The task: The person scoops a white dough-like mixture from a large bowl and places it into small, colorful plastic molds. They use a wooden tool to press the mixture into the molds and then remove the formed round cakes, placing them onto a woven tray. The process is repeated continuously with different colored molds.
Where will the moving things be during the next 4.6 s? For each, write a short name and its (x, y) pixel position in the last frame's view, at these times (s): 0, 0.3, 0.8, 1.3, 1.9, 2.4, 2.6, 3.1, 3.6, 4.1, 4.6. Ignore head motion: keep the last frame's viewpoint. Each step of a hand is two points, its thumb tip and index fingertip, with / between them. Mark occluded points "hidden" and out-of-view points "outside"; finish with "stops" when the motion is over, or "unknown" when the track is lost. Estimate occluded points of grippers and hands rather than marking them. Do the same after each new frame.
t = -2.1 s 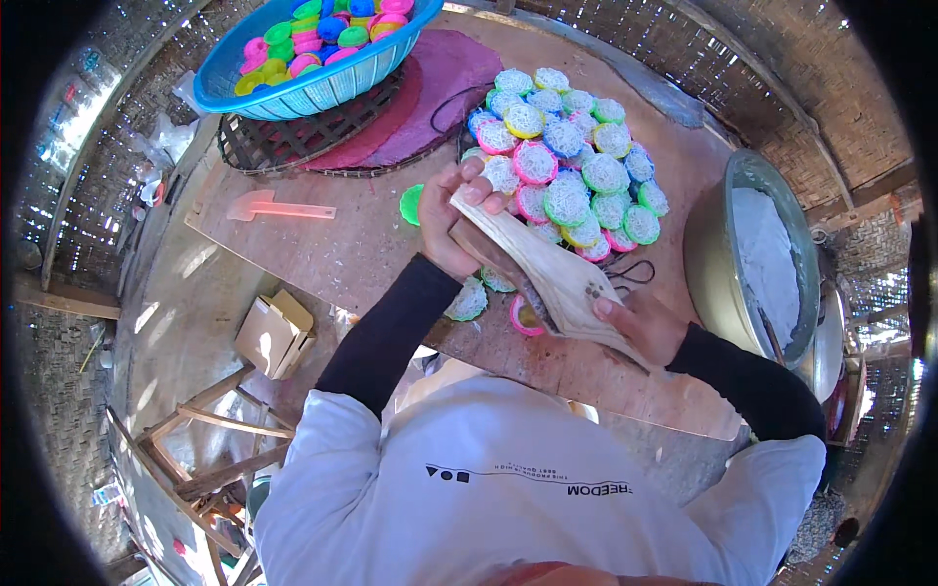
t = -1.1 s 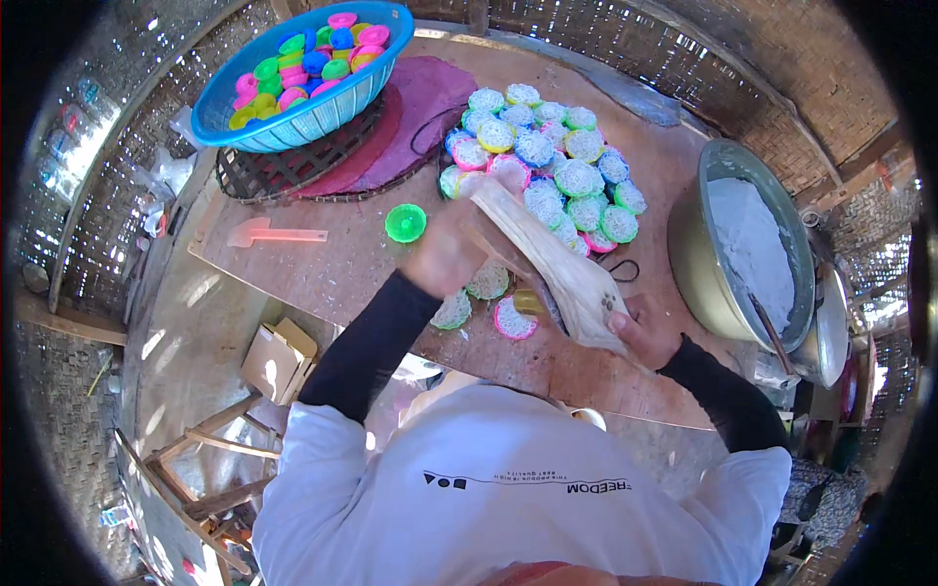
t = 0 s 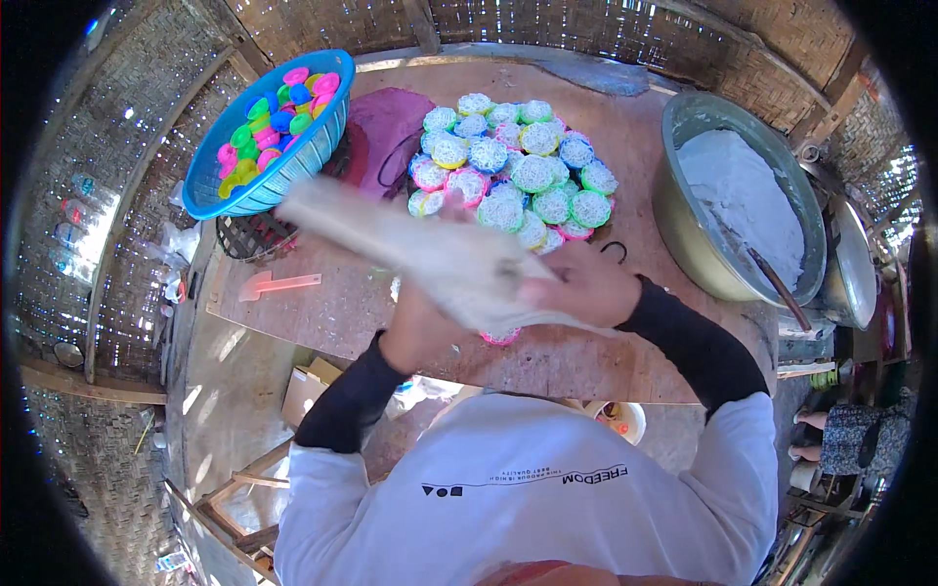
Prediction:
pale wooden press plunger with white piston: (462, 271) (513, 302) (667, 256) (588, 90) (499, 54) (582, 51) (627, 45) (705, 73) (634, 5) outside (515, 247)
wooden press base with brass cylinder: (482, 268) (452, 273) (497, 273) (437, 195) (421, 177) (555, 138) (631, 122) (728, 150) (684, 63) (582, 6) (360, 147)
wooden-handled dough spatula: (771, 278) (771, 278) (771, 278) (771, 278) (780, 234) (717, 200) (753, 234) (817, 188) (809, 169) (766, 206) (770, 272)
left hand: (483, 304)/(464, 243) (505, 292)/(511, 251) (499, 320)/(503, 272) (530, 165)/(508, 115) (445, 88)/(403, 71) (555, 85)/(528, 54) (636, 91)/(614, 51) (720, 142)/(733, 114) (669, 60)/(654, 37) (603, 32)/outside (392, 153)/(398, 105)
right hand: (519, 299)/(535, 297) (546, 133)/(538, 96) (630, 241)/(662, 174) (692, 148)/(674, 142) (774, 236)/(772, 235) (703, 206)/(702, 210) (733, 232)/(733, 229) (800, 202)/(795, 181) (806, 219)/(807, 202) (780, 246)/(779, 230) (589, 174)/(453, 225)

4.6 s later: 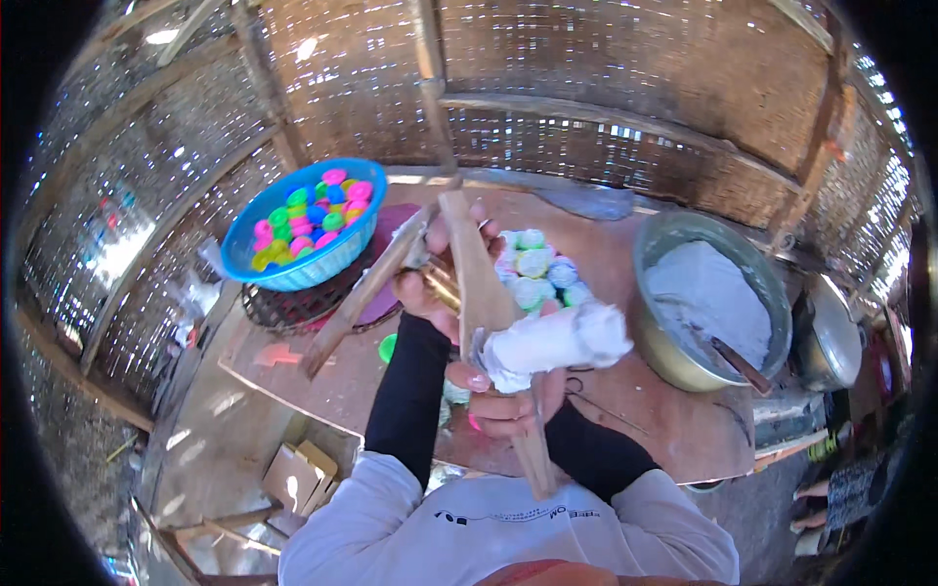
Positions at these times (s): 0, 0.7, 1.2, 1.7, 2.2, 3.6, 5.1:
pale wooden press plunger with white piston: (501, 344) (449, 310) (409, 293) (371, 286) (361, 304) (362, 311) (397, 262)
wooden press base with brass cylinder: (403, 264) (393, 368) (384, 321) (369, 319) (363, 329) (360, 334) (362, 261)
left hand: (424, 271)/(431, 238) (420, 391)/(407, 360) (412, 353)/(394, 304) (274, 289)/(304, 250) (293, 298)/(303, 295) (297, 301)/(304, 299) (388, 339)/(390, 325)
right hand: (558, 294)/(460, 326) (455, 379)/(464, 276) (448, 327)/(436, 344) (433, 283)/(438, 325) (417, 303)/(439, 336) (409, 314)/(458, 336) (435, 280)/(464, 303)

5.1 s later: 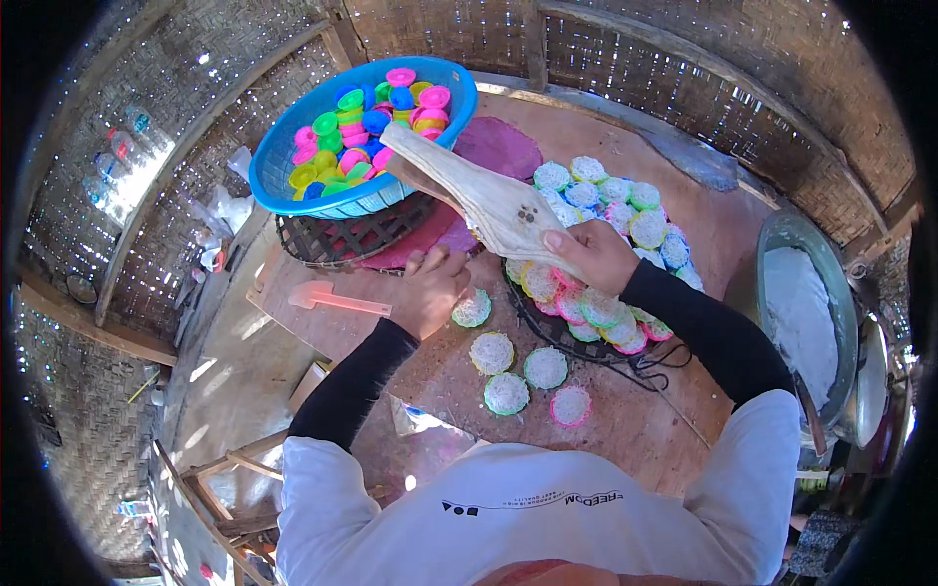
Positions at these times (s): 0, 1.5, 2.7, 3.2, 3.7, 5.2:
pale wooden press plunger with white piston: (501, 209) (375, 270) stops
wooden press base with brass cylinder: (447, 198) (372, 295) stops
green plastic mold: (471, 308) (582, 173) stops
yellow plastic mold with dough: (491, 353) (491, 353) (492, 355) (491, 334) (564, 251) hidden
green plastic mold with dough: (545, 368) (545, 368) (537, 370) (568, 275) (596, 193) (608, 199)
left hand: (463, 291)/(466, 274) (390, 305)/(360, 292) (474, 373)/(508, 325) (479, 358)/(498, 309) (552, 285)/(563, 218) (503, 432)/(529, 366)
right hand: (547, 240)/(571, 270) (577, 192)/(583, 150) (541, 391)/(515, 337) (572, 305)/(560, 234) (591, 202)/(599, 163) (588, 406)/(582, 360)

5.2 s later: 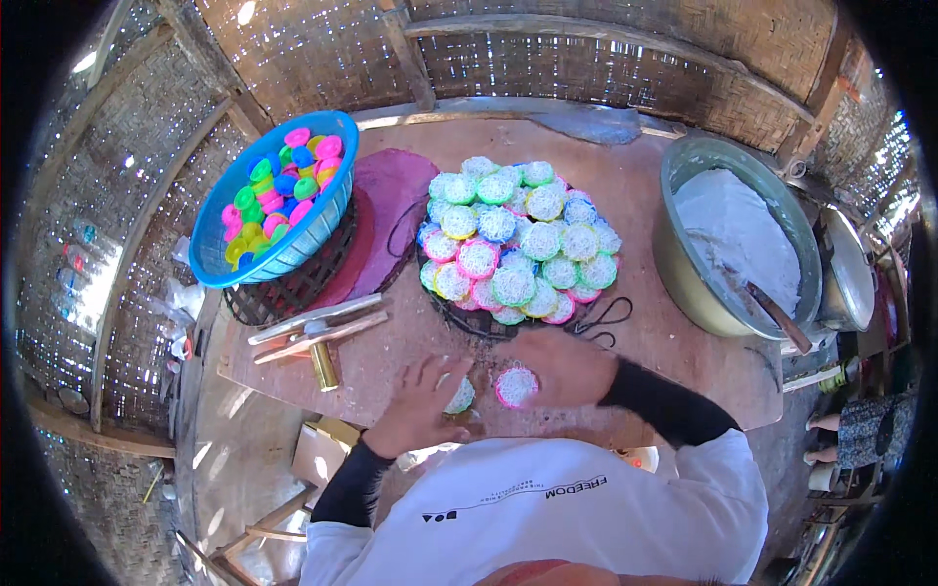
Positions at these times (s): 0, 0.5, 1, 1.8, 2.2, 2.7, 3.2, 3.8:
green plastic mold with dough: (457, 394) (458, 400) (460, 390) (511, 252) (579, 192) (576, 207) (576, 207) hidden
pink plastic mold with dough: (516, 387) (522, 349) (554, 178) (533, 174) (533, 174) (533, 174) (533, 174) hidden
left hand: (463, 430)/(463, 362) (463, 422)/(465, 371) (464, 414)/(465, 363) (512, 280)/(507, 184) (492, 239)/(482, 210) (349, 355)/(348, 354) (526, 382)/(531, 346) (609, 483)/(605, 485)
right hand: (532, 383)/(510, 342) (528, 366)/(517, 308) (550, 191)/(559, 145) (520, 240)/(510, 253) (592, 187)/(583, 198) (587, 202)/(592, 208) (505, 350)/(495, 326) (629, 470)/(636, 466)

